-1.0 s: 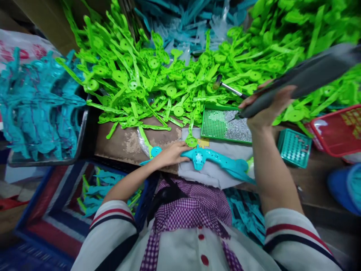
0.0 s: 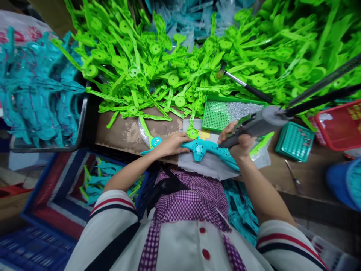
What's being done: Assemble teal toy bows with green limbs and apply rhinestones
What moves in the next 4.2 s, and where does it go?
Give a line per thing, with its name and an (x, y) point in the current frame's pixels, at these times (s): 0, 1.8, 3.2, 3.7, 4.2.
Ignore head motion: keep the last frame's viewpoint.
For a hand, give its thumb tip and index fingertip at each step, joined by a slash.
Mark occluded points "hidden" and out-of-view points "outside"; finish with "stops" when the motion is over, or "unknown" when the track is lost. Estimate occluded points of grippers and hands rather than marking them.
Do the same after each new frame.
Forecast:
grey electric screwdriver: (257, 125) (260, 69) (160, 114) (198, 101) (236, 88)
left hand: (189, 151)/(194, 141) (160, 145)/(154, 139) (160, 145)/(156, 136) (161, 145)/(155, 137) (151, 153)/(148, 143)
right hand: (242, 136)/(228, 133) (247, 77)/(238, 84) (147, 131)/(144, 124) unknown

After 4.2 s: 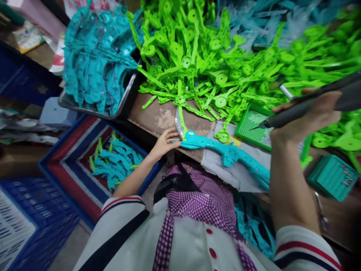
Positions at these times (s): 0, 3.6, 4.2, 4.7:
grey electric screwdriver: (319, 102) hidden (221, 145) (247, 149)
teal toy bow with green limbs: (230, 154) (219, 150) (211, 149) (240, 166)
left hand: (183, 143)/(179, 132) (203, 152)/(204, 146) (203, 154)/(205, 153) (201, 158)/(202, 156)

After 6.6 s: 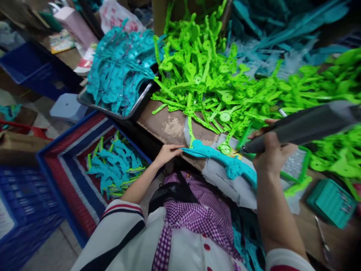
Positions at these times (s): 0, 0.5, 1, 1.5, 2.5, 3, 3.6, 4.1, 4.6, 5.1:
grey electric screwdriver: (305, 126) (324, 112) (318, 115) outside (235, 129) (233, 134) (312, 107) (310, 108) (313, 106) (288, 132)
left hand: (184, 151)/(185, 147) (185, 149)/(181, 147) (185, 148)/(180, 147) (182, 147)/(175, 139) (205, 158)/(208, 145) (206, 159)/(207, 146) (215, 160)/(218, 152) stops
right hand: (269, 134)/(264, 132) (304, 112)/(291, 116) (297, 115)/(285, 118) (329, 119)/(314, 118) (219, 135)/(217, 136) (215, 138)/(215, 140) (287, 113)/(274, 115) (291, 110)/(280, 112) (298, 106)/(284, 108) (263, 137)/(250, 133)

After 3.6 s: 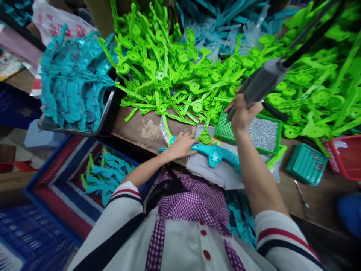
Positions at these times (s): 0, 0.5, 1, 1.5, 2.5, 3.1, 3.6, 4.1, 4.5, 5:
grey electric screwdriver: (259, 84) (265, 83) (265, 81) (238, 116) (216, 126) (298, 87) (282, 90) (314, 109) (309, 146) (270, 141)
left hand: (196, 153)/(198, 145) (197, 153)/(198, 145) (197, 153)/(198, 145) (198, 152)/(200, 145) (198, 152)/(195, 144) (199, 156)/(202, 146) (202, 157)/(205, 147) stops
right hand: (239, 95)/(233, 98) (248, 89)/(242, 92) (251, 85)/(244, 88) (218, 127)/(211, 123) (198, 133)/(199, 135) (271, 100)/(259, 102) (263, 95)/(254, 98) (288, 109)/(263, 104) (282, 157)/(257, 141) (248, 148)/(239, 142)

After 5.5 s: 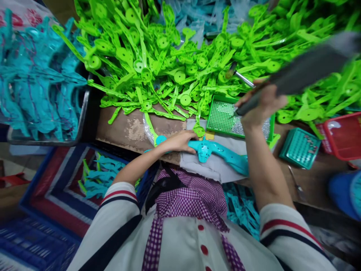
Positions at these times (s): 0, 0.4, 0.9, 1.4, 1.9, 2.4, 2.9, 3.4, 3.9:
grey electric screwdriver: (265, 96) (267, 69) (296, 61) (331, 158) (288, 148) (272, 145) (284, 131) (285, 127) (282, 79)

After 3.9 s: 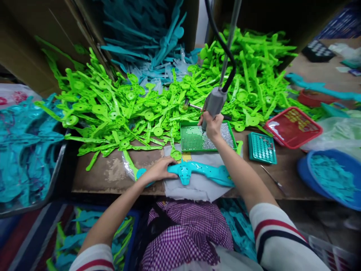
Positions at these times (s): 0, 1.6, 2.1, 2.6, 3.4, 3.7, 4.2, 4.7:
grey electric screwdriver: (214, 105) (295, 164) (285, 163) (276, 162) (260, 152) (259, 146) (257, 133) (222, 107)
left hand: (178, 177)/(178, 165) (149, 157)/(135, 140) unknown
right hand: (203, 110)/(202, 114) (265, 177)/(247, 160) unknown

